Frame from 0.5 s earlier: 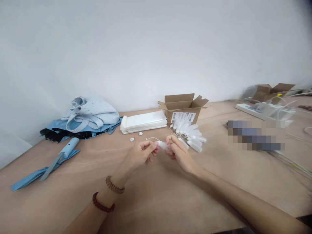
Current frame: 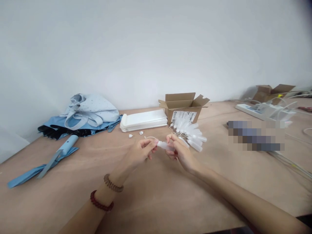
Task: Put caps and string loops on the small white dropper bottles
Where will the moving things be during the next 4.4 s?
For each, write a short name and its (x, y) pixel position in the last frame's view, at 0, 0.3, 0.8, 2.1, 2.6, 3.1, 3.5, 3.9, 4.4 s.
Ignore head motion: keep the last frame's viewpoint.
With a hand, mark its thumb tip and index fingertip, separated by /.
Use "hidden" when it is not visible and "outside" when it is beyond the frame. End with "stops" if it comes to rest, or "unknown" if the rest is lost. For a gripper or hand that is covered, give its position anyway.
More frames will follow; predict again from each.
small white dropper bottle: (166, 146) (166, 146) (162, 147) (161, 147) (161, 147) (164, 135) (158, 144) (162, 146) (185, 131)
left hand: (159, 141)/(160, 148) (160, 145)/(161, 147) (156, 140)/(157, 154) (159, 144)/(158, 156) (156, 143)/(154, 156) (146, 137)/(145, 142) (154, 140)/(155, 152) (157, 147)/(154, 157) (131, 136)/(134, 135)
right hand: (169, 144)/(170, 143) (168, 144)/(171, 143) (163, 150)/(161, 145) (165, 146)/(163, 151) (161, 141)/(165, 154) (169, 135)/(165, 140) (162, 143)/(158, 149) (162, 139)/(169, 152) (185, 129)/(187, 136)

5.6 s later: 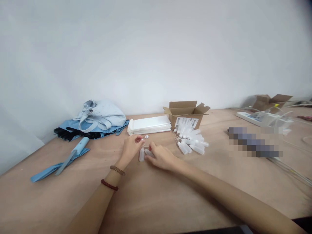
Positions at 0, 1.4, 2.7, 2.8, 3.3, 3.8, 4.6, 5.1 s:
small white dropper bottle: (149, 153) (162, 150) (164, 144) (164, 145) (165, 146) (164, 146) (165, 146) (164, 143)
small white bottle cap: (142, 140) (156, 142) (158, 143) (158, 143) (159, 146) (160, 145) (160, 146) (158, 144)
left hand: (144, 140)/(143, 139) (157, 142)/(154, 139) (158, 142)/(157, 139) (159, 143)/(160, 144) (160, 145)/(161, 147) (161, 144)/(161, 147) (162, 145)/(161, 146) (159, 139)/(160, 149)
right hand: (148, 156)/(150, 152) (165, 150)/(166, 158) (169, 141)/(175, 151) (169, 142)/(175, 151) (169, 140)/(175, 153) (168, 141)/(173, 153) (169, 140)/(172, 151) (170, 140)/(171, 149)

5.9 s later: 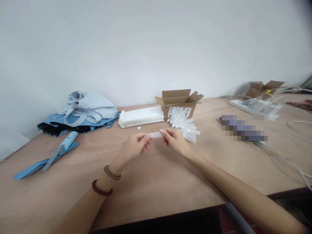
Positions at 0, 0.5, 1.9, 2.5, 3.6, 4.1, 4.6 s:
small white dropper bottle: (156, 135) (156, 136) (156, 135) (156, 138) (179, 124) hidden hidden
left hand: (152, 135)/(152, 143) (151, 136)/(152, 140) (152, 136)/(152, 142) (152, 139)/(154, 142) (135, 130)/(141, 128) (138, 128)/(141, 130) (136, 128)/(140, 131)
right hand: (161, 130)/(165, 141) (160, 131)/(161, 138) (159, 135)/(156, 134) (157, 136)/(166, 143) (178, 123)/(176, 121) (161, 134)/(158, 131) (128, 152)/(129, 151)

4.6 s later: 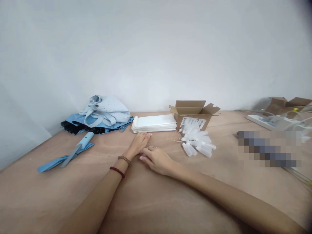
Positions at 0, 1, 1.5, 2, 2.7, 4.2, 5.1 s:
small white dropper bottle: (143, 155) (172, 143) (169, 144) (169, 146) (169, 145) (173, 146) (173, 145)
small white bottle cap: hidden (156, 133) (164, 140) (165, 141) (167, 141) (171, 145) (171, 146)
left hand: (149, 133)/(152, 137) (155, 134)/(156, 133) (165, 141)/(163, 142) (167, 140)/(168, 143) (166, 141)/(167, 141) (171, 146)/(171, 147) (172, 145)/(172, 151)
right hand: (141, 157)/(142, 156) (174, 151)/(171, 150) (173, 151)/(172, 151) (172, 149)/(176, 149) (176, 144)/(178, 146) (178, 140)/(181, 150) (176, 142)/(177, 147)

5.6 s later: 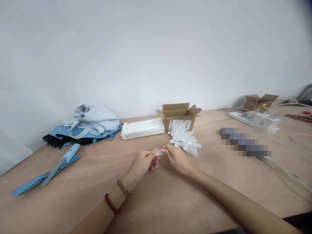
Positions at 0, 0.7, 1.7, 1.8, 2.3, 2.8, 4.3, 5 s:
small white dropper bottle: (160, 152) (179, 132) hidden hidden hidden hidden hidden hidden
small white dropper bottle: hidden hidden (176, 134) (176, 136) (167, 147) (166, 150) (164, 151) (160, 149)
left hand: (158, 149)/(159, 160) (155, 152)/(155, 152) (155, 154)/(156, 154) (155, 152)/(156, 151) (156, 148)/(157, 151) (157, 150)/(160, 152) (157, 149)/(158, 154) (151, 146)/(151, 152)
right hand: (164, 148)/(164, 154) (180, 132)/(178, 130) (180, 137)/(176, 133) (175, 137)/(173, 133) (166, 145)/(165, 141) (165, 147)/(163, 143) (164, 148)/(162, 145) (166, 144)/(164, 142)

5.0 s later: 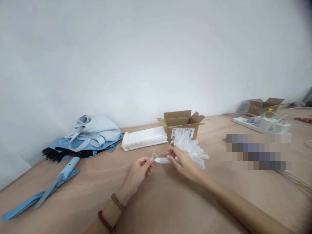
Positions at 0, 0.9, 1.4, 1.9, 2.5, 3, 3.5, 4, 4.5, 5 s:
small white dropper bottle: (163, 161) (148, 151) stops
small white dropper bottle: hidden (176, 145) (167, 154) (165, 163) (163, 165) stops
left hand: (153, 157)/(153, 164) (139, 161)/(136, 153) (158, 156)/(158, 151) (157, 163)/(155, 160) (155, 164)/(156, 164) (157, 166)/(156, 165) (157, 165)/(156, 165) (157, 166)/(157, 166) stops
right hand: (169, 154)/(167, 152) (180, 147)/(173, 143) (169, 153)/(164, 150) (167, 159)/(162, 160) (163, 163)/(161, 165) stops

